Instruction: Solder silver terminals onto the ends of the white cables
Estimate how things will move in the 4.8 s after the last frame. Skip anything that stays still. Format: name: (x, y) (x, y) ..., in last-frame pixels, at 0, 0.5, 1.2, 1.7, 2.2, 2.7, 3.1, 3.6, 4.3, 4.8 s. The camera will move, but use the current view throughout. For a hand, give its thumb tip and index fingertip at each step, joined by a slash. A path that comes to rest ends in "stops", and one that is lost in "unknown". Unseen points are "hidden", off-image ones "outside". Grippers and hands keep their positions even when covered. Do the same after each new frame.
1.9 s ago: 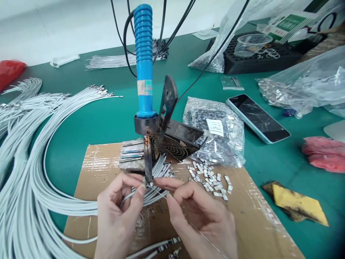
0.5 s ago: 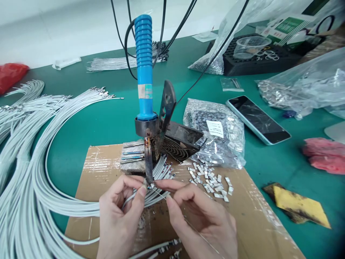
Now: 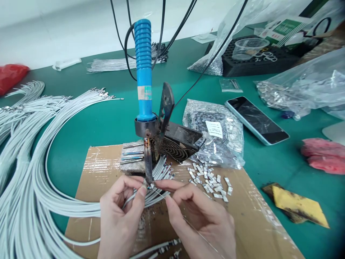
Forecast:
white cable with silver terminal: (131, 198) (131, 198) (131, 198) (131, 198) (131, 199) (132, 200) (132, 200) (133, 203) (147, 243) (149, 250)
thin solder wire: (188, 222) (188, 222) (187, 223) (187, 223) (187, 224) (186, 222) (186, 223) (195, 223) (207, 247) (209, 249)
left hand: (147, 185)/(146, 192) (148, 185)/(145, 192) (147, 186)/(145, 192) (146, 186)/(145, 192) (147, 185)/(146, 192) (151, 188)/(146, 194) (148, 185)/(145, 192) (153, 189)/(148, 197) (161, 228)/(157, 234) (167, 237)/(159, 238)
right hand: (167, 195)/(169, 213) (167, 195)/(169, 214) (166, 195)/(169, 215) (165, 195)/(167, 213) (166, 196)/(169, 215) (165, 195)/(167, 212) (165, 194)/(166, 211) (171, 190)/(171, 198) (167, 210)/(166, 227) (169, 213)/(170, 233)

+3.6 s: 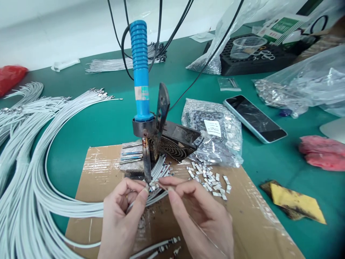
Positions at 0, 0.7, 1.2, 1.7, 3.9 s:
white cable with silver terminal: (133, 203) (147, 242) (148, 249) (147, 243) hidden
thin solder wire: (194, 222) (205, 245) (207, 246) (203, 247) (311, 248)
scorched yellow sponge: (296, 201) (296, 201) (296, 201) (296, 201) (215, 194)
left hand: (152, 188)/(147, 196) (161, 227)/(156, 233) (166, 236)/(158, 237) (159, 228)/(159, 230) (131, 222)/(131, 217)
right hand: (170, 189)/(170, 197) (166, 209)/(166, 226) (168, 212)/(169, 232) (166, 220)/(165, 224) (226, 190)/(242, 191)

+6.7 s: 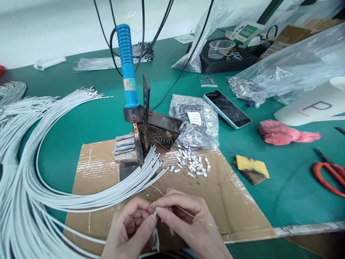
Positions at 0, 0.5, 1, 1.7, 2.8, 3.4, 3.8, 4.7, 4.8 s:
white cable: (101, 241) (100, 242) (101, 242) (135, 229) (134, 222) (131, 210) (131, 208) (133, 212) (134, 212)
thin solder wire: (181, 209) (182, 212) (183, 215) (186, 217) (186, 210) (212, 198) (204, 196) (186, 210) (186, 211)
small silver terminal: hidden hidden hidden hidden hidden hidden (175, 172) (157, 205) (157, 205)
left hand: (155, 212)/(156, 221) (154, 207)/(153, 219) (156, 212)/(150, 221) (160, 212)/(152, 231) (162, 201)/(151, 209) (153, 196)/(144, 200) (154, 195)/(145, 198) (148, 196)/(146, 205) (147, 197)/(146, 206)
right hand: (155, 208)/(152, 211) (158, 207)/(152, 207) (157, 209)/(154, 214) (160, 214)/(157, 228) (164, 204)/(161, 216) (181, 169)/(179, 175) (177, 171)/(176, 174) (156, 200)/(152, 202) (157, 200)/(151, 204)

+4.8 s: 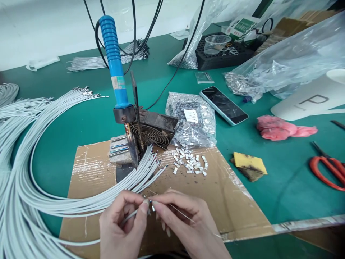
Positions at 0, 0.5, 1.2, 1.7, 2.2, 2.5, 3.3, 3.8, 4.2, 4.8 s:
white cable: (130, 215) (132, 219) (134, 216) (135, 214) (132, 208) (128, 202) (122, 187) (122, 183) stops
thin solder wire: (182, 213) (181, 225) (187, 213) (187, 212) (195, 218) (184, 202) (169, 193) stops
small silver terminal: (153, 207) (153, 206) (155, 207) (156, 207) (156, 196) (152, 188) (142, 172) (142, 169) stops
left hand: (143, 199)/(143, 209) (150, 200)/(146, 211) (149, 203)/(149, 214) (152, 204)/(150, 213) (148, 197)/(146, 205) (144, 190)/(141, 198) (137, 175)/(134, 183) (135, 172)/(133, 177) stops
right hand: (152, 203)/(147, 207) (160, 213)/(150, 214) (156, 199)/(152, 204) (156, 199)/(150, 203) (174, 187)/(160, 177) (173, 184)/(174, 199) (154, 179)/(159, 193) (154, 174)/(159, 188) stops

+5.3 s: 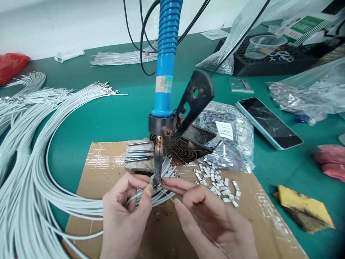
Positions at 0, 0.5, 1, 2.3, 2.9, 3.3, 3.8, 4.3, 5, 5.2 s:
right hand: (175, 198)/(180, 218) (175, 197)/(181, 218) (173, 196)/(180, 216) (172, 199)/(176, 215) (171, 199)/(175, 216) (170, 198)/(175, 215) (169, 197)/(174, 215) (169, 198)/(173, 212) stops

